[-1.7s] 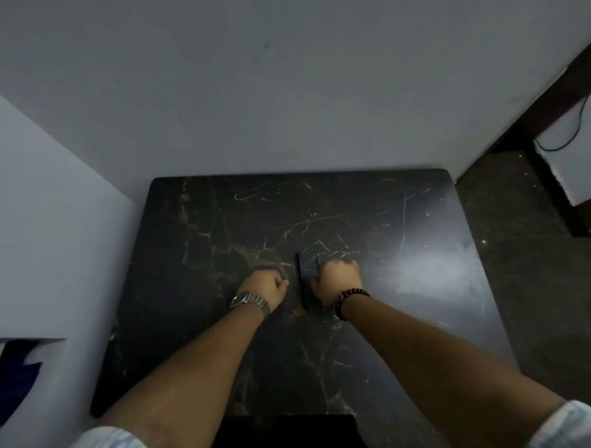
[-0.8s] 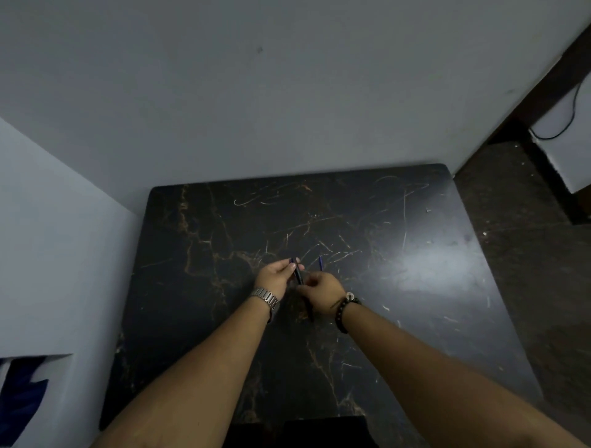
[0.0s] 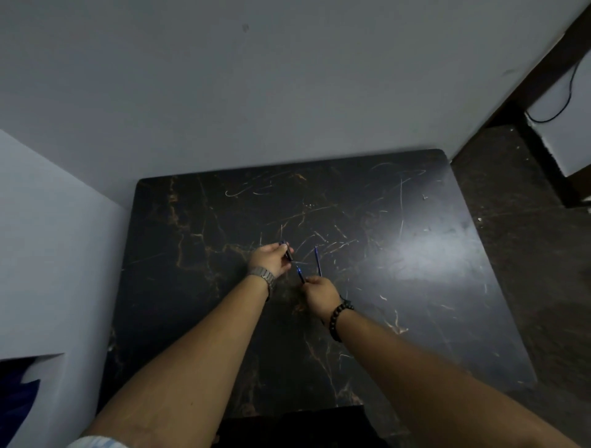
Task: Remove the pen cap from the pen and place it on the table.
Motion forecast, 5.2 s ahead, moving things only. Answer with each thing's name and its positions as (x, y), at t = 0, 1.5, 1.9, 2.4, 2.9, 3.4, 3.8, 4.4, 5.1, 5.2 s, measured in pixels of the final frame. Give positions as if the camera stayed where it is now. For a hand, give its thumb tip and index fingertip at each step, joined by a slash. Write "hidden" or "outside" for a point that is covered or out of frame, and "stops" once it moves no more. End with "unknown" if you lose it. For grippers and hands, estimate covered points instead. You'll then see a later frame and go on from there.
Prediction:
black pen barrel: (307, 297) (306, 307) (305, 306) (306, 308) (304, 309) (304, 306) (306, 313) (310, 312) stops
dark blue pen cap: (288, 254) (276, 260) stops
blue-tipped pen grip section: (301, 276) (298, 272) (299, 270) (300, 270) (296, 272) (295, 271) (269, 257) (276, 283) stops
thin blue ink cartridge: hidden hidden hidden hidden hidden hidden (290, 283) (299, 288) (305, 285) (305, 285)
left hand: (285, 248)/(288, 246) (304, 274)/(302, 271) (300, 274)/(307, 268) (302, 273)/(303, 273) (304, 279)/(297, 272) (297, 273)/(294, 268) (272, 258)/(268, 256) (281, 285)/(276, 284) (308, 292)/(307, 292) (308, 289)/(307, 288)
right hand: (303, 289)/(294, 291) (302, 294)/(299, 295) (301, 294)/(301, 293) (298, 297)/(300, 294) (296, 299)/(300, 295) (295, 302)/(302, 297) (298, 312)/(305, 305) (305, 312)/(308, 306) (304, 304)/(308, 301) (305, 303)/(309, 299)

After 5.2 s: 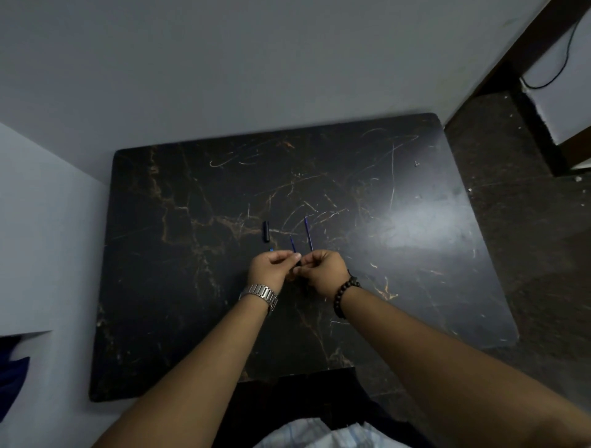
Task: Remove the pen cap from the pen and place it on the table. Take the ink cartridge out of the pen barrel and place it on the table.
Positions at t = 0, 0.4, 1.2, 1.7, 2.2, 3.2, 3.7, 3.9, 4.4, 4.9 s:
black pen barrel: (302, 278) (302, 281) (303, 281) (293, 267) (283, 273) (293, 264) (288, 263) (287, 265) (258, 268) (259, 270)
blue-tipped pen grip section: (268, 256) (268, 256) (268, 256) (268, 256) (268, 256) (268, 256) (268, 256) (268, 256) (268, 256) (280, 244)
thin blue ink cartridge: (295, 254) (257, 226) (255, 255) (256, 250) stops
thin blue ink cartridge: (308, 236) (308, 236) (308, 236) (308, 236) (308, 234) (315, 221) (305, 219) (298, 230) (258, 245) (257, 245)
left hand: (298, 258)/(297, 257) (251, 220)/(253, 223) (259, 236)/(253, 244) (298, 282)/(293, 278) (286, 287)/(280, 283) (294, 275)/(291, 268) (293, 273)/(290, 265) (292, 272)/(289, 265) (264, 275)/(259, 270) (264, 278)/(260, 274)
right hand: (295, 272)/(299, 269) (297, 282)/(300, 278) (298, 282)/(302, 277) (286, 268)/(295, 265) (314, 241)/(319, 242) (308, 238)/(311, 232) (303, 237)/(303, 231) (296, 245)/(297, 241) (278, 251)/(282, 253) (279, 245)/(280, 248)

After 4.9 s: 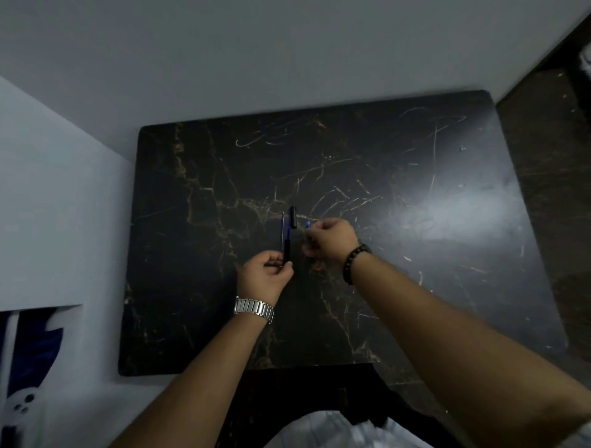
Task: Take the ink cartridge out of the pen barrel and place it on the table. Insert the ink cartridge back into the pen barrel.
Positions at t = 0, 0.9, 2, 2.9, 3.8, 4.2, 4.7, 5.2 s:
black pen barrel: (286, 258) (312, 255) (321, 259) (331, 259) (336, 257) (338, 254) (342, 255) (344, 258)
blue-tipped pen grip section: (308, 231) (337, 205) (334, 228) (340, 227) (343, 223) (341, 221) (346, 222) (346, 224)
thin blue ink cartridge: (286, 232) (323, 228) hidden hidden hidden hidden hidden hidden
left hand: (291, 267)/(287, 262) (313, 268)/(312, 255) (323, 271)/(322, 258) (331, 270)/(326, 258) (337, 267)/(337, 259) (340, 264)/(342, 255) (344, 265)/(345, 256) (344, 267)/(340, 255)
right hand: (307, 232)/(308, 236) (335, 209)/(334, 204) (332, 233)/(334, 232) (333, 237)/(332, 224) (337, 231)/(334, 217) (344, 226)/(334, 217) (347, 225)/(337, 218) (350, 228)/(342, 222)

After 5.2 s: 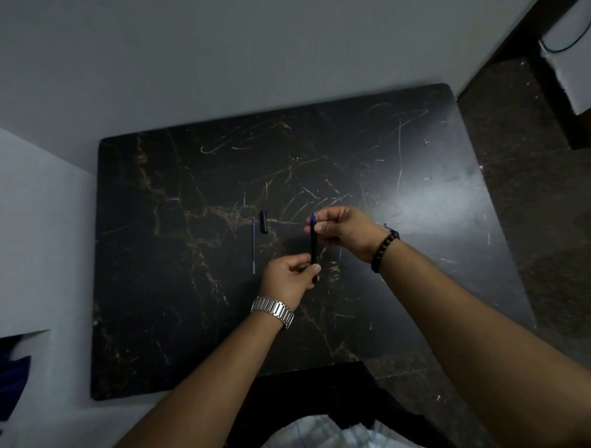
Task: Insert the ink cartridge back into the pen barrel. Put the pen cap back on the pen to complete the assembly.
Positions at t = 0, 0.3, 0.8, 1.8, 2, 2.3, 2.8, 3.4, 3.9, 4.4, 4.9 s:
black pen barrel: (314, 260) (315, 258) (322, 261) (312, 262) (312, 262) (318, 256) (325, 268) (321, 257) (320, 259) (320, 256) (321, 225)
dark blue pen cap: (264, 222) (264, 222) (273, 214) (294, 196) (296, 195) (302, 203) (321, 225) (321, 218) (314, 221) (313, 221) (314, 193)
thin blue ink cartridge: (254, 246) (254, 246) (254, 246) (254, 246) (254, 246) (254, 246) (254, 246) (254, 246) (256, 239) (266, 238) (291, 212)
left hand: (315, 269)/(311, 257) (318, 268)/(312, 257) (279, 212)/(267, 213) (292, 202)/(299, 194) (294, 203)/(301, 194) (299, 208)/(308, 200) (311, 233)/(320, 225) (292, 235)/(296, 237) (263, 241)/(255, 245) (271, 238)/(268, 248) (298, 208)/(293, 215)
right hand: (318, 230)/(309, 224) (315, 231)/(309, 230) (322, 235)/(317, 239) (306, 235)/(299, 236) (307, 235)/(300, 236) (310, 227)/(302, 231) (318, 203)/(315, 236) (323, 205)/(317, 227) (310, 238)/(316, 231) (309, 237)/(317, 234) (316, 203)/(319, 197)

